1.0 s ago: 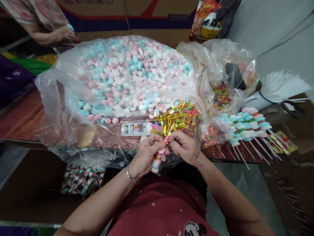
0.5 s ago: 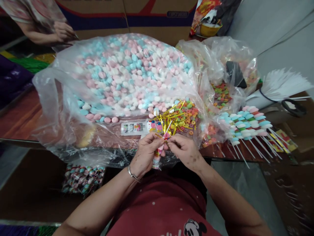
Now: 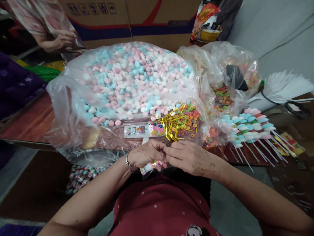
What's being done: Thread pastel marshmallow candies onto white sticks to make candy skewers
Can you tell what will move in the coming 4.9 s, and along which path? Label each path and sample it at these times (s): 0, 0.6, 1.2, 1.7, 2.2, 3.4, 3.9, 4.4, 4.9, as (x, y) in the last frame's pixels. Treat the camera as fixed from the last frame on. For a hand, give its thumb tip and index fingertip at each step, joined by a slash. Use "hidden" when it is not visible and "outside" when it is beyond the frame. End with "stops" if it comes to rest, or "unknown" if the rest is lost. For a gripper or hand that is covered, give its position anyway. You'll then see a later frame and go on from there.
wrapped marshmallow skewer: (150, 167) (159, 131) (152, 138) hidden hidden hidden hidden hidden hidden
printed clear candy wrapper: (143, 130) (143, 130) (143, 130) (143, 130) (138, 129) (160, 139) (168, 146) (165, 143) (155, 145)
unwrapped pastel marshmallow skewer: hidden hidden hidden hidden hidden hidden hidden (263, 122) (184, 136)
left hand: (173, 164)/(168, 160) (165, 138)/(168, 138) (143, 148)/(150, 163) unknown
right hand: (169, 163)/(169, 161) (170, 128)/(169, 132) (155, 146)/(153, 150) (153, 127)/(152, 127) (152, 123)/(152, 125) (164, 133)/(161, 136) (246, 140)/(240, 136) (267, 142)/(262, 140) (211, 138)/(204, 135)

